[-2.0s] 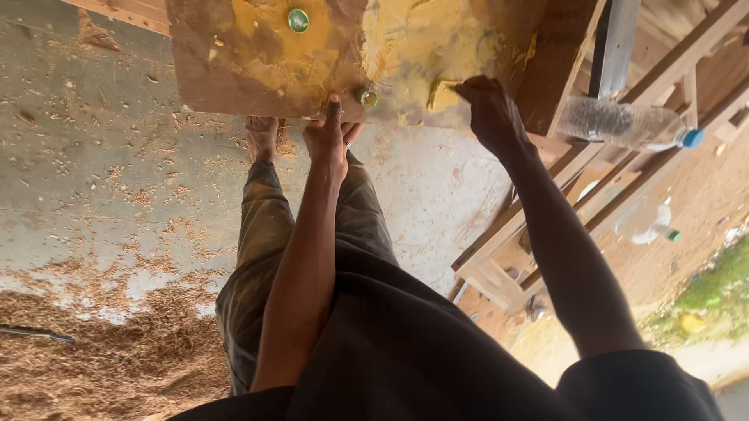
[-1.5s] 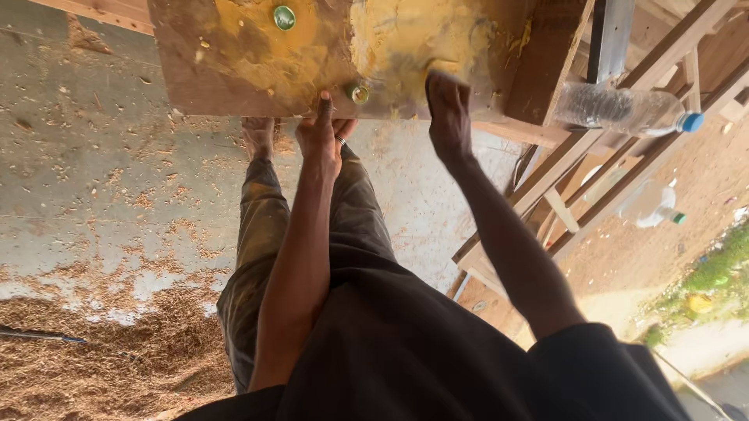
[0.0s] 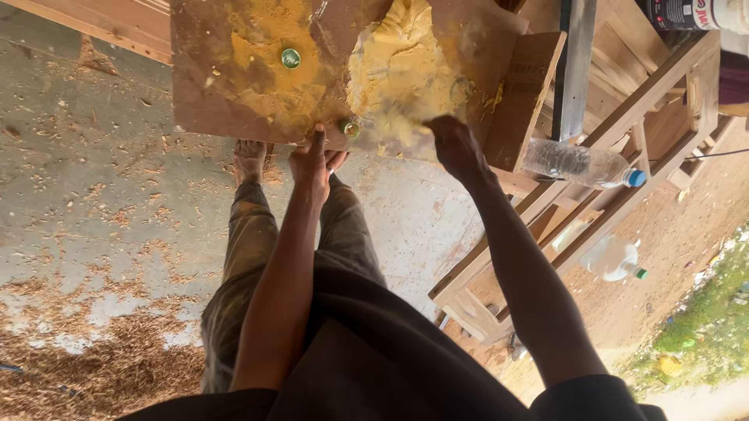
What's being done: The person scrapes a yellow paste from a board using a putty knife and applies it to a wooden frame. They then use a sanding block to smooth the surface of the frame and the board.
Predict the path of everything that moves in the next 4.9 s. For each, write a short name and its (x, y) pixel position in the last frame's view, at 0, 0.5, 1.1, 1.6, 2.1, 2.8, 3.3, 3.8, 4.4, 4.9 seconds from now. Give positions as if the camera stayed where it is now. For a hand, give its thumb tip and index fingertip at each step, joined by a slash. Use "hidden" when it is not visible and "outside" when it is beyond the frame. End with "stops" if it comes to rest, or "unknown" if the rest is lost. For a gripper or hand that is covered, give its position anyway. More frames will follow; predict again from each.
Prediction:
small flat putty scraper: (426, 124) (429, 144) (412, 143) (415, 122) (421, 136) (414, 138) (419, 105) (425, 111) (438, 118) (436, 110)
right hand: (438, 130)/(422, 122) (435, 145)/(415, 138) (430, 159)/(410, 146) (436, 135)/(414, 124) (426, 159)/(412, 136) (431, 150)/(411, 140) (440, 116)/(421, 104) (443, 131)/(426, 110) (450, 131)/(433, 117) (460, 128)/(439, 112)

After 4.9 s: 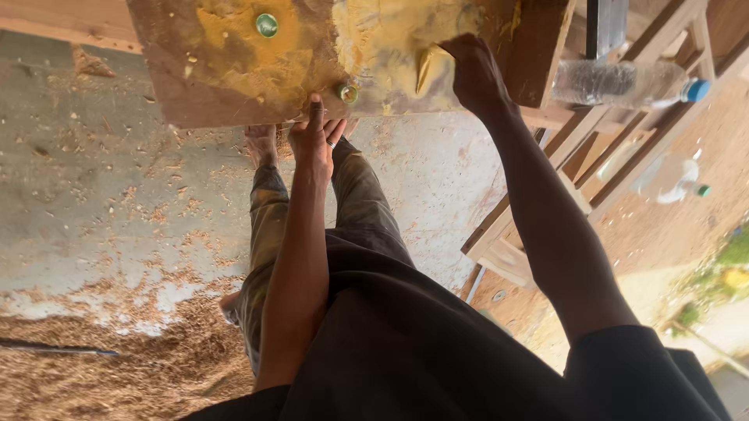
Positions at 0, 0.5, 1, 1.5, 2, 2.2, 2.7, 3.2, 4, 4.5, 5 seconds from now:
small flat putty scraper: (440, 49) (435, 82) (438, 97) (423, 91) (424, 65) (416, 107) (426, 111) (430, 82) (416, 111) (431, 86) (438, 60)
right hand: (470, 66)/(444, 51) (456, 85)/(435, 75) (455, 113)/(431, 98) (445, 109)/(423, 101) (440, 68)/(419, 64) (443, 107)/(420, 103) (436, 130)/(421, 111) (450, 88)/(426, 82) (446, 108)/(417, 103) (429, 123)/(423, 100) (458, 60)/(436, 55)

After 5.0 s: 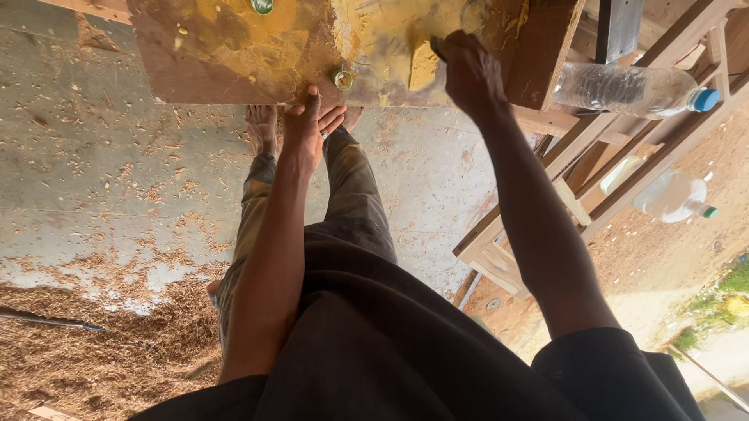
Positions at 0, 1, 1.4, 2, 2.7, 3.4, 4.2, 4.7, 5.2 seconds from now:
small flat putty scraper: (438, 48) (409, 96) (443, 55) (424, 92) (434, 56) (432, 69) (446, 46) (452, 55) (413, 99)
left hand: (313, 87)/(322, 95) (311, 88)/(315, 94) (317, 91)/(325, 92) (312, 80)/(314, 73) (317, 84)/(320, 88) stops
right hand: (458, 50)/(436, 43) (433, 102)/(404, 97) (452, 90)/(455, 61) (428, 119)/(413, 94) (448, 58)/(437, 49) (455, 70)/(431, 62) (457, 57)/(444, 46) (473, 70)/(446, 51) (439, 111)/(413, 100)

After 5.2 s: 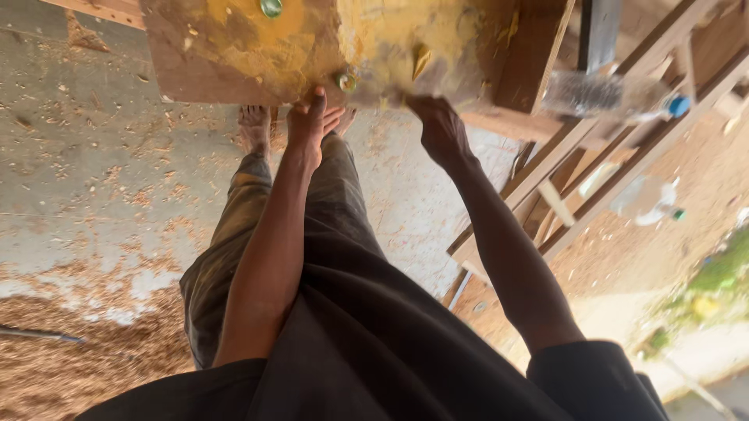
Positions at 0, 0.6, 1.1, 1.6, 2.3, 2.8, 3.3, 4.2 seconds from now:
small flat putty scraper: (411, 102) (419, 74) (433, 55) (453, 54) (394, 110) (416, 71) (421, 64) (431, 87)
left hand: (320, 87)/(319, 94) (318, 86)/(319, 94) (317, 93)/(318, 94) (312, 92)/(313, 99) (306, 87)/(308, 95) (293, 93)/(302, 98) (283, 91)/(286, 91) (283, 91)/(284, 91)
right hand: (435, 113)/(410, 102) (438, 76)/(415, 68) (441, 71)/(430, 55) (461, 69)/(444, 53) (418, 107)/(403, 104) (434, 70)/(417, 68) (439, 88)/(423, 56) (455, 96)/(427, 89)

